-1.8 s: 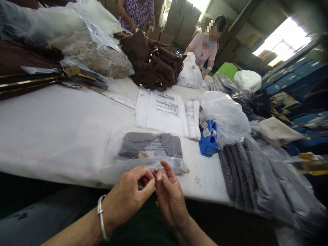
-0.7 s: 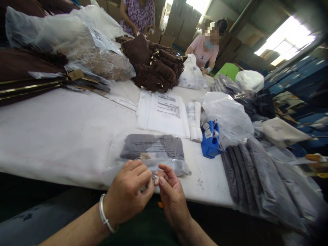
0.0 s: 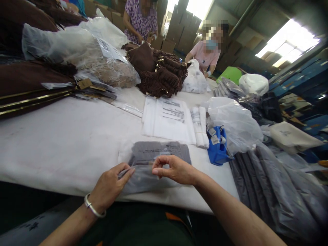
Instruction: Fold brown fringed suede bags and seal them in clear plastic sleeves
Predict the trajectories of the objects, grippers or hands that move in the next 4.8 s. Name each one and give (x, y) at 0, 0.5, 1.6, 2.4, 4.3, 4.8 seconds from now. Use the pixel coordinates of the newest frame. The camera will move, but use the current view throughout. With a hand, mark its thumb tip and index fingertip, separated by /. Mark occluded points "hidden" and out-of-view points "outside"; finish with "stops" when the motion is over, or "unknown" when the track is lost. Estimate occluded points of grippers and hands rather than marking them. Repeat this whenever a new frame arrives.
fringed bag packed in clear plastic sleeve: (158, 164) (155, 165) (159, 159) (159, 159) (160, 165) (169, 165)
small piece of clear tape: (152, 170) hidden (151, 182) (148, 173) hidden hidden
left hand: (135, 172)/(131, 176) (132, 170)/(130, 173) (137, 182)/(151, 178) (147, 184)/(147, 177) unknown
right hand: (154, 173)/(155, 174) (147, 161)/(147, 150) (154, 175)/(148, 163) (152, 173)/(154, 177) (145, 174)/(145, 154) unknown

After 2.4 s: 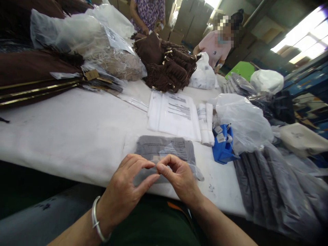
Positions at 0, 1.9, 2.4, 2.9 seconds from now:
fringed bag packed in clear plastic sleeve: (164, 154) (164, 159) (174, 160) (186, 160)
right hand: (159, 166)/(160, 170) (150, 166)/(151, 147) unknown

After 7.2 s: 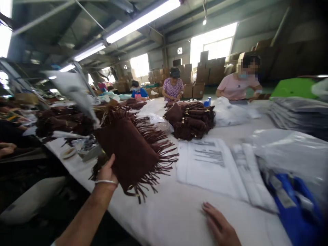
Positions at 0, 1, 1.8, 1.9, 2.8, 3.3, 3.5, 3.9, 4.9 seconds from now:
brown fringed suede bag with tag: (129, 152) (180, 200) (199, 223) (198, 224) (198, 219) (205, 228) (206, 227) (207, 229) (195, 217)
left hand: (116, 156)/(121, 152) (185, 227)/(184, 223) (153, 244)/(153, 234) (156, 243)/(155, 244) (141, 207)/(146, 203) outside outside outside (160, 200)/(159, 203)
right hand: (207, 221)/(203, 210) (225, 210)/(216, 204) outside/(169, 235) outside/(166, 232) (186, 209)/(185, 202) outside/(175, 224) outside/(175, 225) outside/(175, 235) (192, 233)/(186, 227)

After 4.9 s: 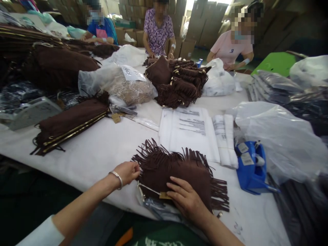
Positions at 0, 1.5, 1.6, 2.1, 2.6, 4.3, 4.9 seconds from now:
brown fringed suede bag with tag: (177, 183) (177, 186) (181, 186) (185, 182) (190, 182) (184, 185) (175, 179)
left hand: (139, 172)/(138, 175) (135, 162)/(144, 156) (150, 168)/(150, 156) (189, 207)/(206, 196) (205, 205)/(228, 207) unknown
right hand: (174, 198)/(168, 194) (165, 217)/(156, 201) (161, 229)/(155, 201) (242, 229)/(222, 218) (230, 219)/(217, 210) (232, 192)/(217, 184) (199, 151)/(191, 162)

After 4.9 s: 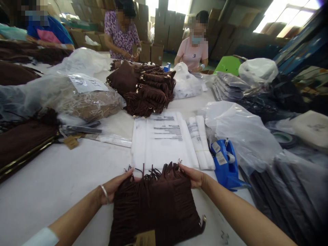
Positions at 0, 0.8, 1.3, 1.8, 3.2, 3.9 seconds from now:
brown fringed suede bag with tag: (154, 208) (159, 210) (152, 206) (155, 193) stops
left hand: (135, 171)/(144, 182) (144, 226)/(153, 205) (127, 213)/(137, 212) (159, 166)/(157, 165) (156, 162)/(152, 163) (158, 160)/(153, 160)
right hand: (177, 163)/(170, 178) (185, 205)/(170, 212) (151, 220)/(145, 205) (153, 237)/(146, 209) (153, 222)/(147, 210) (180, 151)/(174, 162)

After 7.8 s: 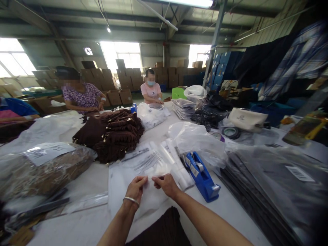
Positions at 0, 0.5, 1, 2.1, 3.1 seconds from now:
brown fringed suede bag with tag: (161, 232) (161, 232) (161, 232) (161, 232) outside
clear plastic sleeve with printed text: (146, 181) (146, 182) (145, 178) (139, 194) (141, 213)
left hand: (147, 177)/(144, 179) (152, 182)/(149, 184) (129, 164)/(129, 166) (96, 238)/(97, 233) outside

